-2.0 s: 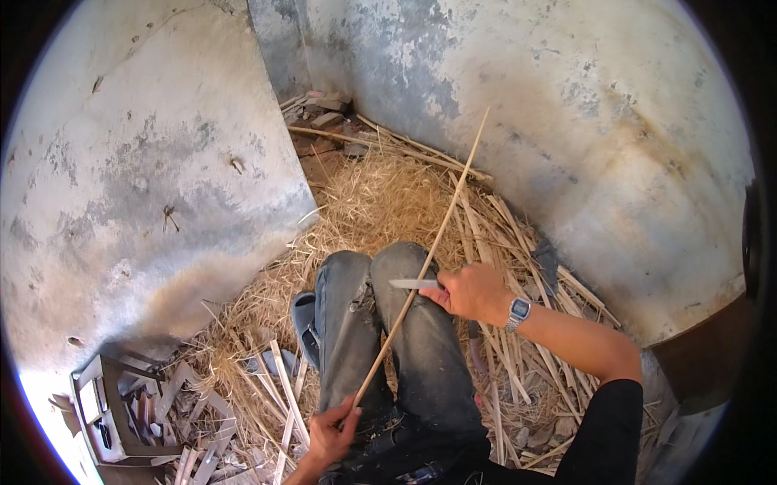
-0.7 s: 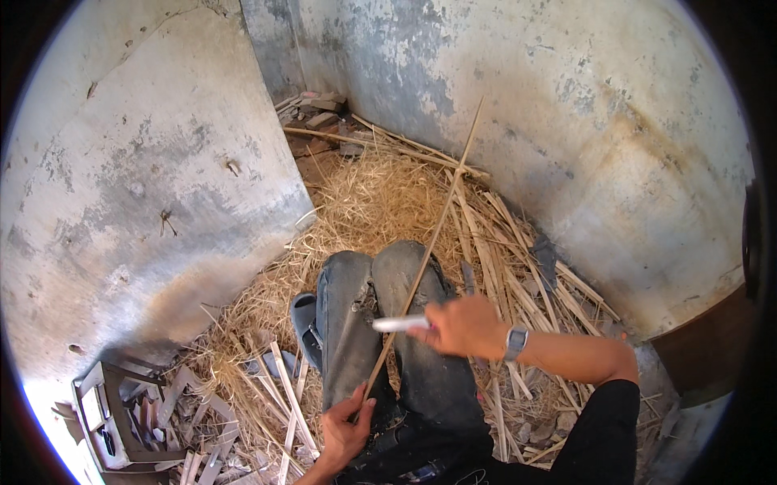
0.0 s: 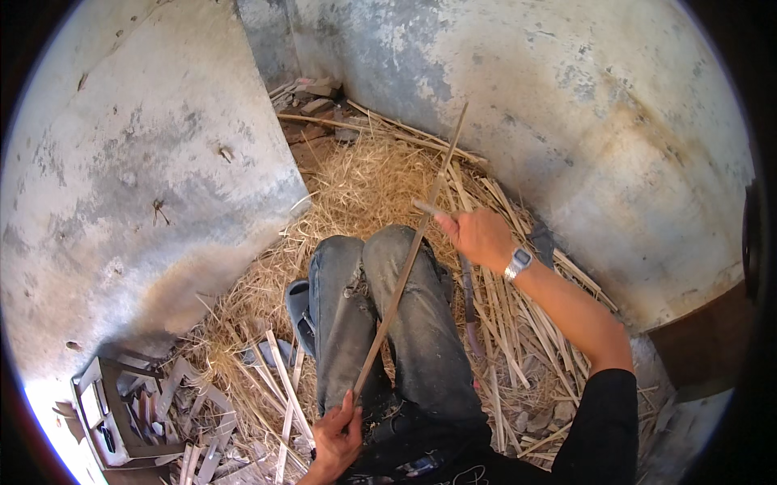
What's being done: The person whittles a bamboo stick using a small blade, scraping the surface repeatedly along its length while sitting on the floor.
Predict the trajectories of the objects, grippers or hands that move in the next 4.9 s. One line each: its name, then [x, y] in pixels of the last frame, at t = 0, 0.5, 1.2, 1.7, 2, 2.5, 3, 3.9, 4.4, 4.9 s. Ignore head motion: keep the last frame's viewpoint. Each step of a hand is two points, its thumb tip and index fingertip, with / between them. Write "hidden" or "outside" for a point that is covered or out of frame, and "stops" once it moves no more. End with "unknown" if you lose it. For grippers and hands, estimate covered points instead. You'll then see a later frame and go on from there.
long thin bamboo strip: [415, 245] [411, 271] [415, 267] [419, 263] [421, 259] [419, 242] [431, 195] [413, 239] [413, 239] [419, 235]
small knife with pink handle: [437, 213] [479, 183] [506, 164] [454, 202] [448, 204] [437, 222] [414, 276] [444, 162] [441, 168] [438, 181]
left hand: [357, 412]/[352, 392] [326, 431]/[328, 424] [325, 428]/[324, 415] [322, 423]/[318, 407] [330, 417]/[323, 402] [355, 405]/[348, 391] [391, 337]/[379, 316] [326, 409]/[326, 398] [325, 410]/[331, 398] [339, 397]/[352, 391]
right hand: [438, 219]/[468, 238] [458, 177]/[469, 189] [483, 180]/[483, 190] [463, 204]/[469, 221] [456, 210]/[464, 225] [444, 228]/[450, 242] [421, 279]/[438, 287] [453, 163]/[461, 178] [450, 172]/[450, 181] [443, 188]/[456, 207]

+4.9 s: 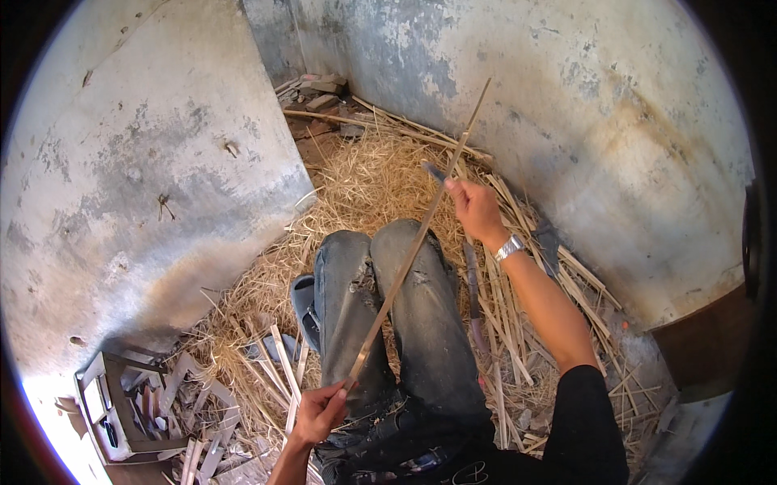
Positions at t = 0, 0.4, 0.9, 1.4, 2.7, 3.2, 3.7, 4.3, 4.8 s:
long thin bamboo strip: [422, 230] [428, 195] [441, 196] [422, 207] [431, 188] [468, 189] [456, 226] [435, 201] [397, 186]
small knife with pink handle: [442, 177] [410, 256] [436, 313] [433, 333] [448, 355] [448, 346] [457, 316] [400, 320] [378, 331]
left hand: [343, 393]/[356, 387] [385, 339]/[398, 334] [383, 376]/[410, 371] [389, 394]/[383, 377] [388, 392]/[420, 385] [406, 385]/[404, 366] [390, 388]/[410, 380] [375, 393]/[386, 360] [357, 382]/[375, 349]
right hand: [447, 184]/[460, 203] [415, 260]/[428, 268] [419, 330]/[419, 326] [404, 347]/[407, 351] [418, 369]/[417, 353] [422, 341]/[427, 347] [432, 322]/[434, 326] [412, 320]/[429, 327] [383, 342]/[397, 354]

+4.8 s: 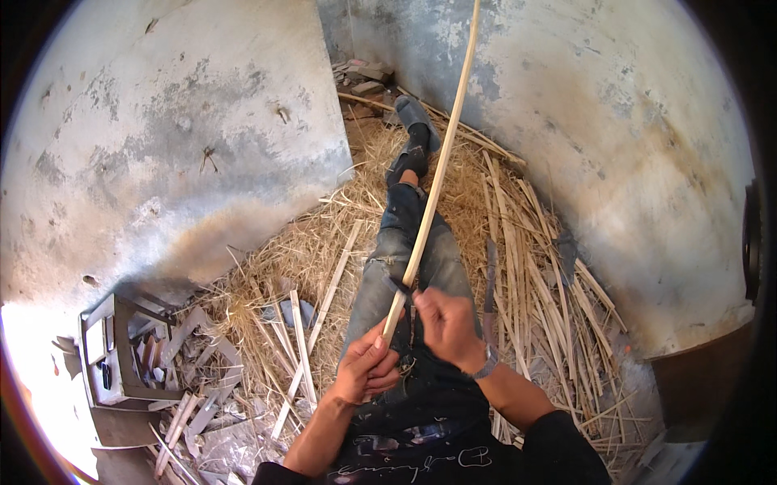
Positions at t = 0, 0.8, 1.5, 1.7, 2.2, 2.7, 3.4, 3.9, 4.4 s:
long thin bamboo strip: [443, 164] [446, 177] [422, 182] [460, 160] [471, 203] [442, 249] [426, 253] [427, 241] [404, 246]
small knife with pink handle: [408, 291] [419, 235] [385, 304] [451, 241] [497, 214] [460, 249] [413, 257] [393, 288] [403, 276]
left hand: [380, 338]/[400, 312] [378, 349]/[393, 320] [359, 343]/[384, 324] [364, 355]/[393, 335] [338, 390]/[364, 376] [324, 358]/[321, 362] [337, 348]/[333, 348] [353, 335]/[347, 340] [338, 358]/[331, 344]
right hand: [412, 301]/[421, 317] [419, 262]/[421, 266] [400, 299]/[409, 305] [433, 251]/[434, 257] [466, 217]/[460, 223] [441, 250]/[443, 262] [417, 262]/[423, 269] [398, 294]/[405, 304] [408, 280]/[415, 290]

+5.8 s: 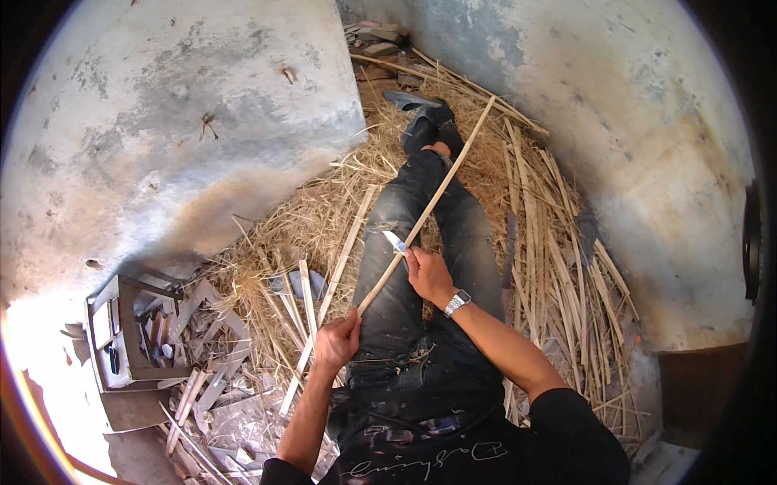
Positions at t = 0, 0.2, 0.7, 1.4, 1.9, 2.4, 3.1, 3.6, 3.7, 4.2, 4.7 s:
long thin bamboo strip: [431, 206] [431, 201] [429, 187] [418, 186] [438, 200] [441, 210] [443, 203] [435, 197] [435, 195] [424, 181] [428, 191]
small knife with pink handle: [401, 247] [394, 261] [397, 289] [376, 306] [510, 228] [424, 228] [398, 273] [392, 280] [395, 283] [389, 277] [519, 232]
left hand: [360, 320]/[359, 307] [367, 316]/[364, 304] [370, 309]/[365, 301] [367, 310]/[364, 306] [363, 315]/[361, 304] [369, 314]/[368, 299] stops
right hand: [407, 253]/[413, 261] [402, 266]/[409, 275] [403, 285]/[411, 298] [386, 310]/[389, 308] [502, 228]/[510, 222] [432, 229]/[437, 241] [404, 274]/[413, 285] [398, 282]/[406, 294] [402, 281]/[410, 297] [380, 292]/[387, 285] [506, 239]/[512, 239]

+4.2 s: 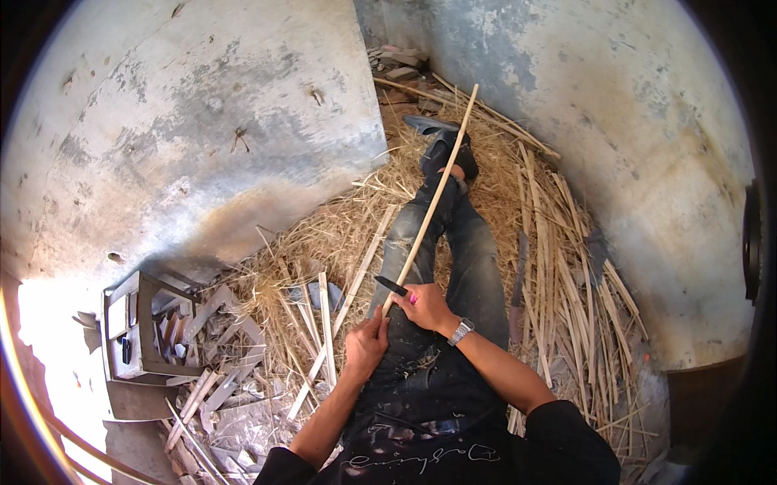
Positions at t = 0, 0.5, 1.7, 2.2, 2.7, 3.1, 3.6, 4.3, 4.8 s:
long thin bamboo strip: [435, 201] [439, 210] [428, 203] [446, 214] [459, 218] [447, 206] stops
small knife with pink handle: [399, 290] [524, 249] [421, 265] [415, 269] [410, 305] [425, 281] [450, 243] [454, 289] [428, 274]
left hand: [385, 321]/[378, 310] [383, 321]/[379, 310] [385, 317]/[378, 305] [394, 320]/[390, 311] [398, 324]/[393, 319] [397, 319]/[391, 306] stops
right hand: [391, 302]/[398, 297] [511, 255]/[517, 256] [424, 269]/[427, 286] [418, 270]/[425, 284] [418, 300]/[429, 318] [413, 285]/[420, 291] [450, 252]/[457, 266] [451, 290]/[450, 289] [440, 272]/[443, 279]

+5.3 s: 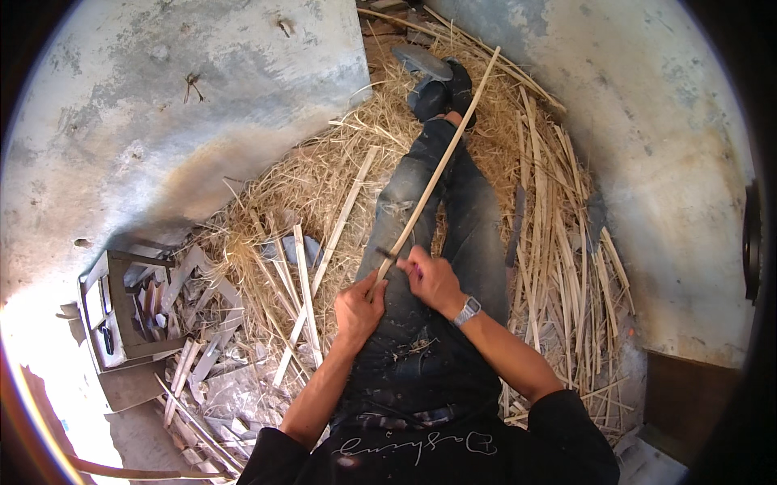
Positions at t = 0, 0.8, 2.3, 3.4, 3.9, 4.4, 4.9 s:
long thin bamboo strip: [444, 161] [433, 150] [448, 188] [447, 168] [453, 196] stops
small knife with pink handle: [397, 259] [465, 225] [412, 232] [396, 273] [554, 213] [423, 213] [467, 178]
left hand: [383, 283]/[375, 271] [378, 279]/[368, 270] [355, 302]/[352, 296] [364, 292]/[359, 290] [341, 314]/[335, 310] [345, 309]/[339, 307] [341, 313]/[337, 314]
right hand: [404, 259]/[418, 261] [464, 237]/[464, 236] [417, 236]/[424, 248] [402, 283]/[409, 275] [544, 217]/[541, 226] [431, 216]/[432, 225] [461, 187]/[462, 202]

